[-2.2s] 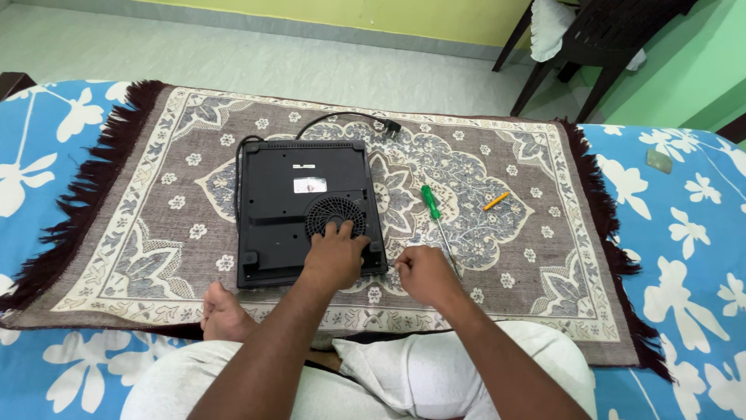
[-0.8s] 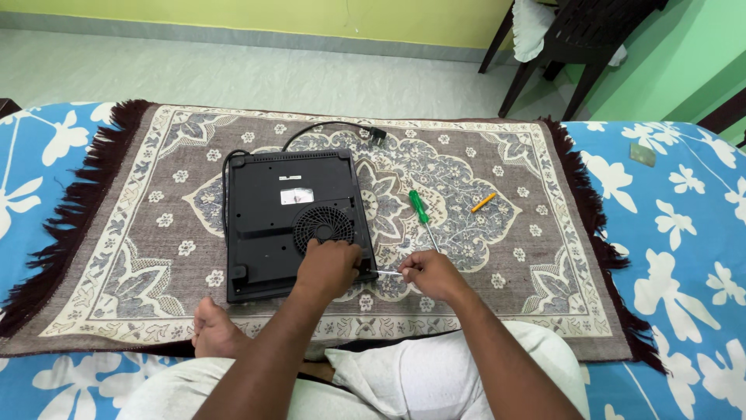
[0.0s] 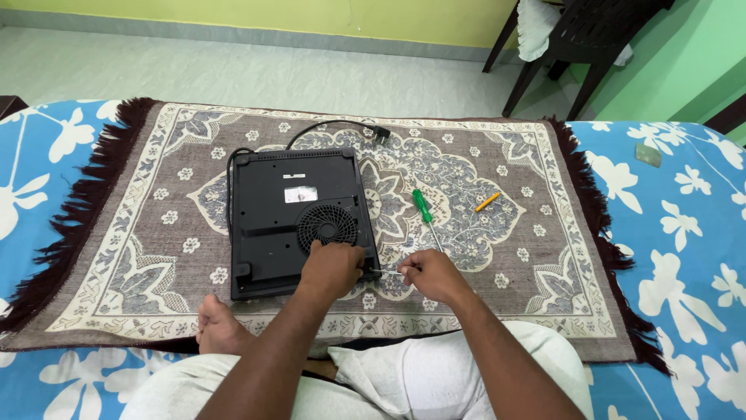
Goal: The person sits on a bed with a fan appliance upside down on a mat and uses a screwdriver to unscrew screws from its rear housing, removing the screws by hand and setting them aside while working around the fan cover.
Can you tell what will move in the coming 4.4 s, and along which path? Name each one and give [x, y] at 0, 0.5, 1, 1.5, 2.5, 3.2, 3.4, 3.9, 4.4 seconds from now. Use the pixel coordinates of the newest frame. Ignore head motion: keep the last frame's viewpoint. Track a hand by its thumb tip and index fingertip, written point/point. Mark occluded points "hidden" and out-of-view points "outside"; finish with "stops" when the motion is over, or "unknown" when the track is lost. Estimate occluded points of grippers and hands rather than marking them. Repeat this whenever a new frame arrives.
small green-handled screwdriver: [400, 272] [398, 271] [402, 270] [408, 266] [469, 233] [401, 249] [385, 256] [381, 257] [329, 307]
left hand: [358, 275]/[356, 269] [358, 275]/[357, 268] [365, 269]/[375, 269] [367, 265]/[372, 259] [382, 247]/[378, 239] [220, 240]/[203, 235] [238, 272]/[209, 286] [258, 283]/[238, 283] [261, 244]/[216, 203]
right hand: [404, 270]/[401, 272] [399, 273]/[398, 269] [402, 270]/[400, 267] [409, 268]/[408, 265] [461, 242]/[466, 246] [395, 253]/[393, 256] [382, 264]/[382, 271] [380, 269]/[381, 275] [330, 313]/[326, 316]

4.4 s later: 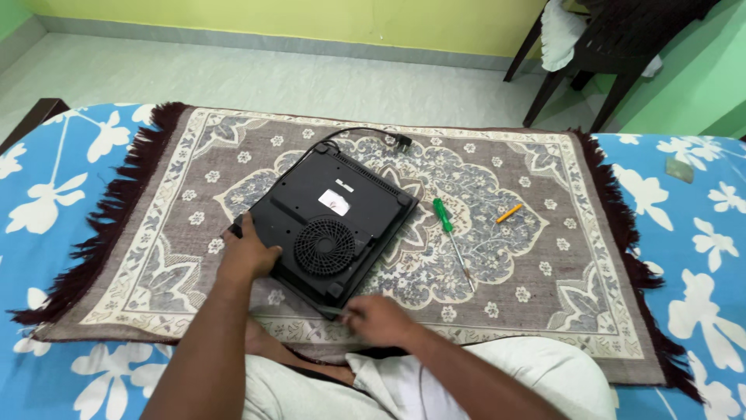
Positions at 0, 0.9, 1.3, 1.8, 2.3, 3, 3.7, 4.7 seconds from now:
small green-handled screwdriver: [346, 313] [425, 231] [411, 276] [435, 290] [423, 289] [407, 276] [407, 284] [409, 286]
left hand: [281, 247]/[240, 206] [279, 231]/[229, 209] [273, 246]/[233, 229] [275, 245]/[248, 216] [273, 245]/[247, 218] [319, 252]/[297, 214] [378, 284]/[370, 245] [367, 282]/[369, 246]
right hand: [348, 319]/[343, 322] [422, 227]/[424, 233] [410, 280]/[400, 279] [438, 296]/[429, 290] [427, 293]/[419, 286] [412, 288]/[412, 286] [415, 285]/[409, 285] [411, 291]/[411, 287]

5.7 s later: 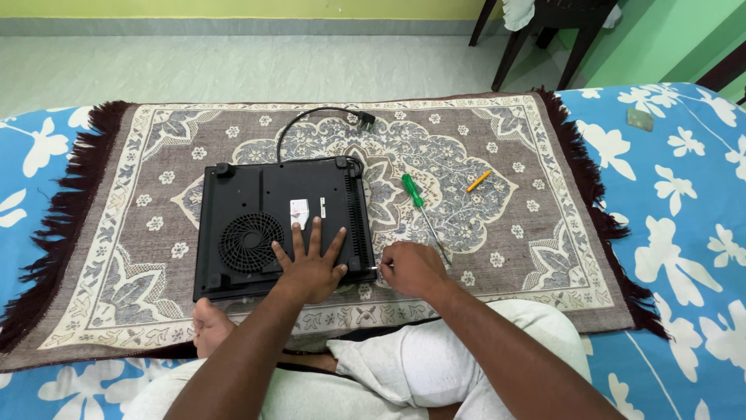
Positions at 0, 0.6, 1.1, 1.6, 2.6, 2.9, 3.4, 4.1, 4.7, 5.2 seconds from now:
small green-handled screwdriver: [379, 267] [381, 268] [397, 243] [378, 253] [370, 252] [374, 255] [369, 249] [366, 242] [387, 228] [383, 233]
left hand: [344, 266]/[343, 230] [344, 267]/[343, 231] [347, 265]/[344, 229] [347, 255]/[352, 251] [345, 247]/[348, 246] [343, 250]/[346, 253] [337, 242]/[344, 241] [363, 249]/[368, 249] [350, 236]/[348, 234] [351, 245]/[351, 240]
right hand: [384, 269]/[386, 269] [381, 271]/[385, 272] [392, 249]/[390, 245] [375, 258]/[364, 252] [370, 256]/[366, 263] [375, 250]/[379, 278] [373, 249]/[378, 269] [368, 254]/[360, 260] [389, 239]/[383, 219] [386, 241]/[381, 229]

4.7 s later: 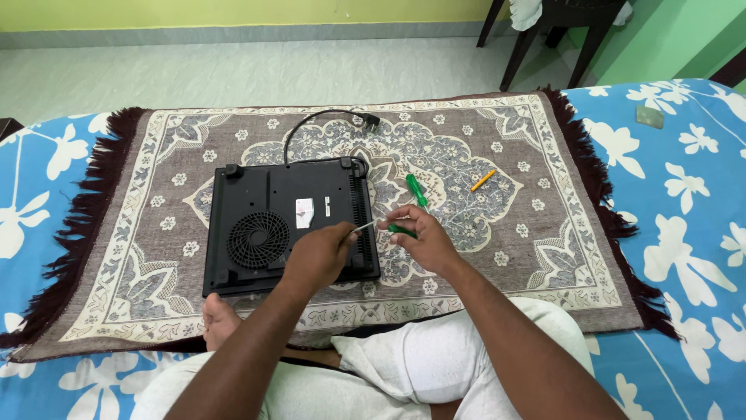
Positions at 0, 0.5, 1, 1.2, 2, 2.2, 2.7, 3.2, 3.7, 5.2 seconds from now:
small green-handled screwdriver: [392, 228] [388, 232] [387, 237] [388, 237] [384, 241] [384, 240] [386, 246] [385, 253] [395, 242] [379, 239]
left hand: [354, 235]/[353, 233] [355, 244]/[356, 239] [353, 247]/[358, 240] [351, 247]/[356, 240] [361, 250]/[360, 242] [354, 248]/[351, 248] [363, 253]/[362, 247] [365, 258]/[363, 256] [367, 256]/[363, 253] [372, 246]/[380, 226]
right hand: [393, 238]/[387, 219] [391, 240]/[385, 229] [389, 245]/[383, 233] [389, 245]/[382, 234] [383, 252]/[377, 239] [384, 250]/[379, 238] [381, 254]/[378, 245] [381, 258]/[373, 252] [388, 247]/[396, 241] [375, 252]/[374, 246]

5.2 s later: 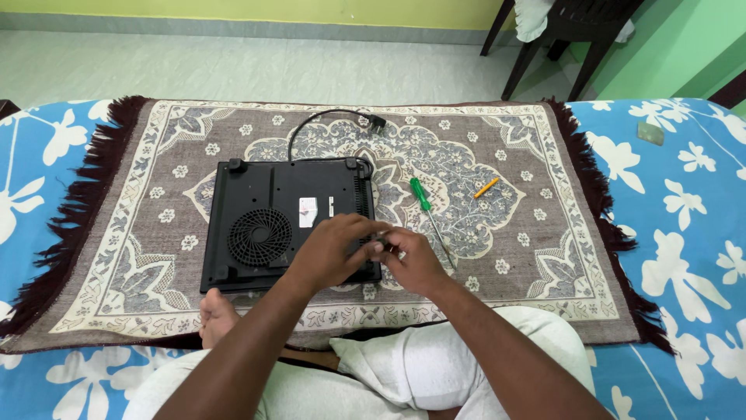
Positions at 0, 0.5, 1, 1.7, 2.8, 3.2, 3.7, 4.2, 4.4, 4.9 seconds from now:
small green-handled screwdriver: [382, 241] [376, 243] [381, 245] [387, 249] [386, 249] [386, 248] [386, 246] [389, 254] [390, 257] [383, 252]
left hand: [376, 248]/[384, 228] [375, 249]/[371, 240] [391, 252]/[379, 246] [376, 252]/[370, 242] [363, 250]/[371, 241] [384, 257]/[374, 246] [363, 256]/[377, 241] [387, 255]/[373, 250] [385, 262]/[367, 250] [371, 254]/[365, 249]

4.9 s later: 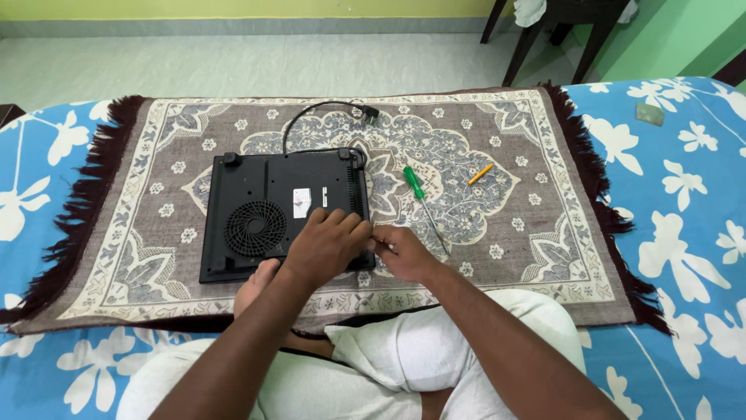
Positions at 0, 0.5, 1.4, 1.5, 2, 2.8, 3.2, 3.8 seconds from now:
small green-handled screwdriver: [377, 240] [380, 239] [385, 238] [388, 237] [391, 236] [379, 242] [378, 243] [403, 234]
left hand: [364, 242]/[358, 236] [383, 239]/[362, 239] [363, 238]/[367, 231] [363, 237]/[369, 229] [381, 240]/[370, 231] [381, 249]/[369, 237] [382, 251]/[373, 231] [251, 204]/[217, 195]
right hand: [370, 247]/[364, 244] [375, 247]/[373, 243] [375, 240]/[369, 243] [376, 239]/[369, 240] [379, 239]/[372, 224] [376, 259]/[375, 249] [378, 257]/[378, 255] [404, 252]/[416, 255]

